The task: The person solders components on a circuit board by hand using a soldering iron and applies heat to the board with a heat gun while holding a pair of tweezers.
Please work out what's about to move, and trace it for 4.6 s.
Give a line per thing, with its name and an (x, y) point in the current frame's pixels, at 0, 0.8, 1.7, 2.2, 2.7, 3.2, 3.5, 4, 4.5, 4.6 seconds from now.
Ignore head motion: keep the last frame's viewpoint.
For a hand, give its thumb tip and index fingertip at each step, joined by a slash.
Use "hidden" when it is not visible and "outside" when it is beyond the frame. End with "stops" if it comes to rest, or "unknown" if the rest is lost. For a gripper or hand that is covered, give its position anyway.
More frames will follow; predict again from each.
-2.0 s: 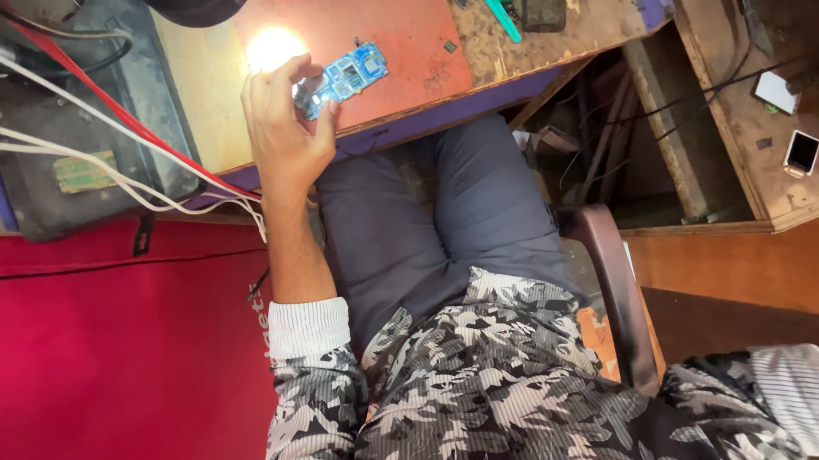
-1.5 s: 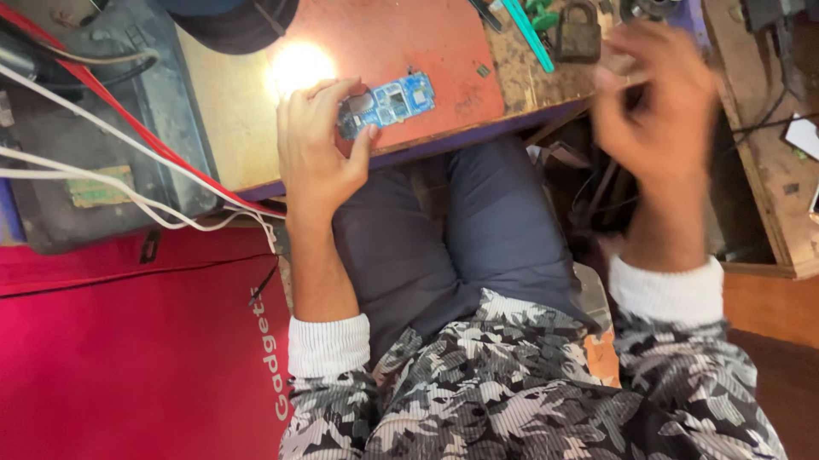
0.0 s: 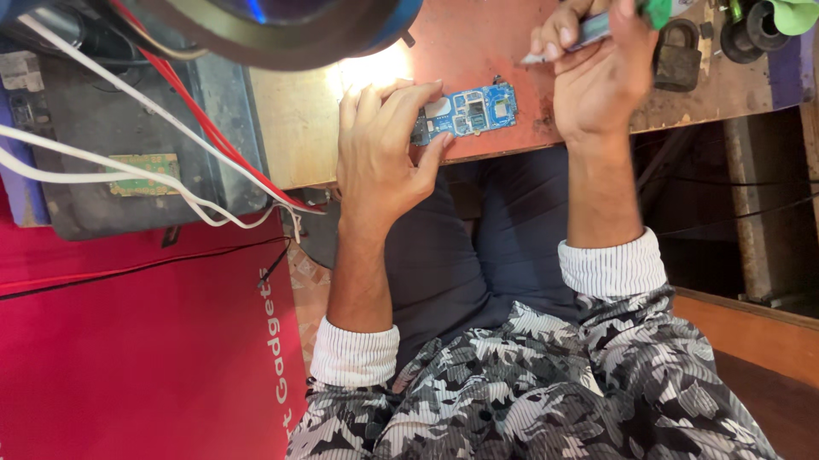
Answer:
flux syringe with green plunger: (617, 22) (556, 73) (552, 88) (561, 78) (553, 85) (553, 81) (560, 79) (562, 89) (560, 81) (559, 81)
right hand: (660, 4)/(590, 2) (616, 35)/(537, 102) (607, 54)/(529, 111) (620, 45)/(539, 105) (610, 52)/(530, 113) (610, 49)/(531, 110) (615, 48)/(537, 104) (622, 60)/(542, 113) (617, 48)/(538, 106) (617, 49)/(537, 104)

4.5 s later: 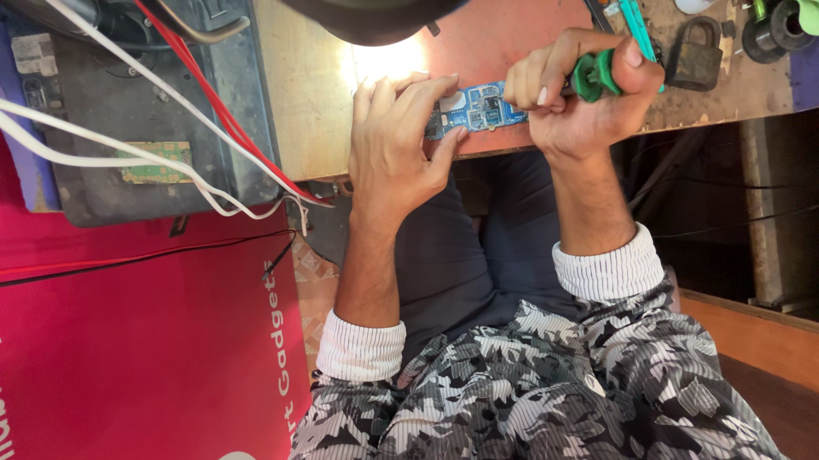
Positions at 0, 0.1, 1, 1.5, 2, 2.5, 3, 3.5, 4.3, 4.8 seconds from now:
blue circuit board: (476, 109) (477, 109) (476, 108) (474, 107) (475, 108) (480, 110) (492, 114) (501, 117) (513, 113) (505, 115)
flux syringe with green plunger: (580, 79) (579, 79) (566, 90) (571, 90) (587, 86) (583, 101) (665, 50) (682, 28) stops
left hand: (461, 130)/(451, 80) (463, 131)/(452, 80) (462, 130)/(452, 78) (460, 130)/(450, 78) (460, 130)/(450, 80) (464, 131)/(453, 80) (466, 135)/(458, 87) (464, 137)/(461, 94) (466, 126)/(467, 82) (462, 125)/(462, 81)
right hand: (644, 46)/(555, 104) (644, 48)/(555, 102) (623, 61)/(541, 117) (632, 64)/(548, 119) (653, 55)/(561, 107) (630, 98)/(555, 116) (635, 63)/(646, 42) (695, 107)/(691, 98) unknown

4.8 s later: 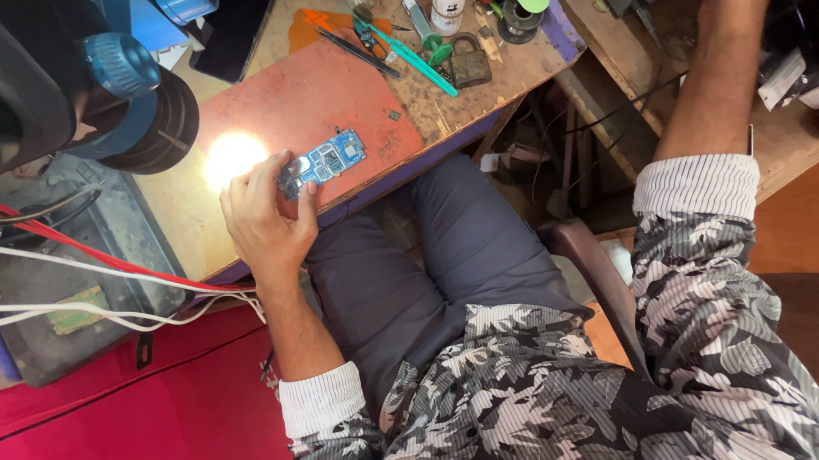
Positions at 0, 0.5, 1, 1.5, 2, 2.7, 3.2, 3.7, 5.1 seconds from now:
blue circuit board: (322, 164) (310, 163) (321, 180) (321, 168) stops
black heat gun: hidden hidden hidden hidden hidden outside (346, 300) (314, 316) (218, 351)
left hand: (313, 184)/(286, 155) (302, 183)/(271, 155) (299, 210)/(276, 188) outside outside outside (345, 377)/(274, 335) (375, 281)/(329, 247) (300, 273)/(242, 272)

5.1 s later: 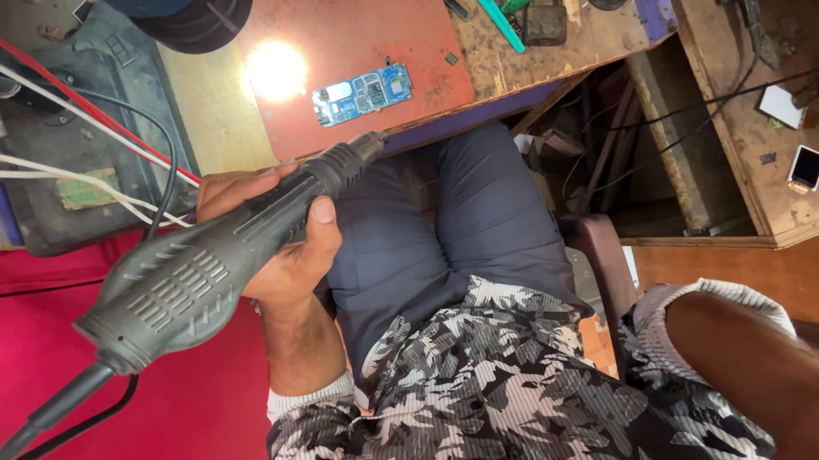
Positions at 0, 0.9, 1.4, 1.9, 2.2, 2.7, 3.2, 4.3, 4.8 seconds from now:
black heat gun: (230, 249) (240, 226) (232, 219) (227, 218) (218, 219) (225, 203) (209, 194) (223, 183) (241, 169)
black tweezers: (456, 9) (456, 9) (456, 9) (456, 9) (456, 9) outside (423, 23) (400, 47) (401, 46)
left hand: (327, 192)/(269, 175) (321, 180)/(257, 163) (308, 177)/(242, 166) (305, 175)/(241, 163) (305, 171)/(241, 156) (303, 160)/(245, 142) (297, 154)/(244, 132) (304, 142)/(249, 120) (317, 130)/(273, 110)

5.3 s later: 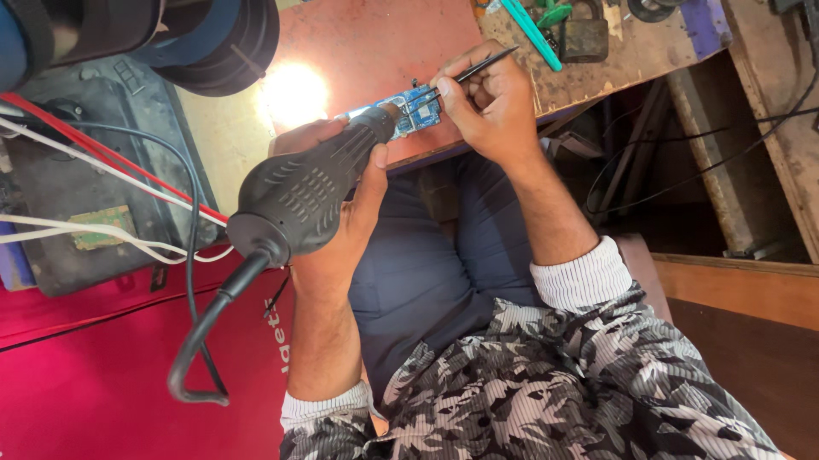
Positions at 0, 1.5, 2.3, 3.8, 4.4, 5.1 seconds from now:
black heat gun: (314, 179) (319, 168) (323, 169) (325, 166) (321, 165) (315, 143)
left hand: (379, 144)/(342, 130) (382, 139)/(352, 125) (389, 140)/(357, 126) (387, 139)/(350, 123) (386, 140)/(347, 124) (390, 125)/(373, 113)

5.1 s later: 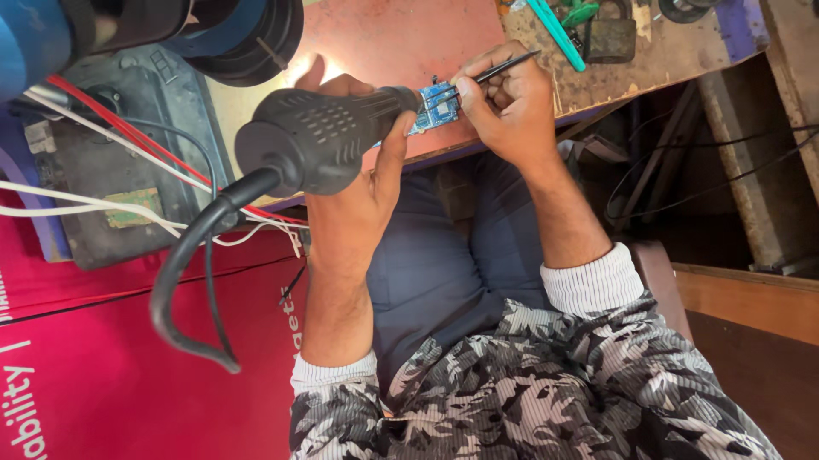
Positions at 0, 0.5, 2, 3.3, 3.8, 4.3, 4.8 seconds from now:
black heat gun: (335, 128) (327, 123) (380, 56) (398, 58) (395, 58) (385, 56) (383, 56)
left hand: (409, 113)/(393, 101) (417, 112)/(392, 93) (423, 94)/(349, 41) (431, 85)/(341, 21) (433, 86)/(342, 21) (429, 86)/(334, 24) (428, 87)/(334, 25)

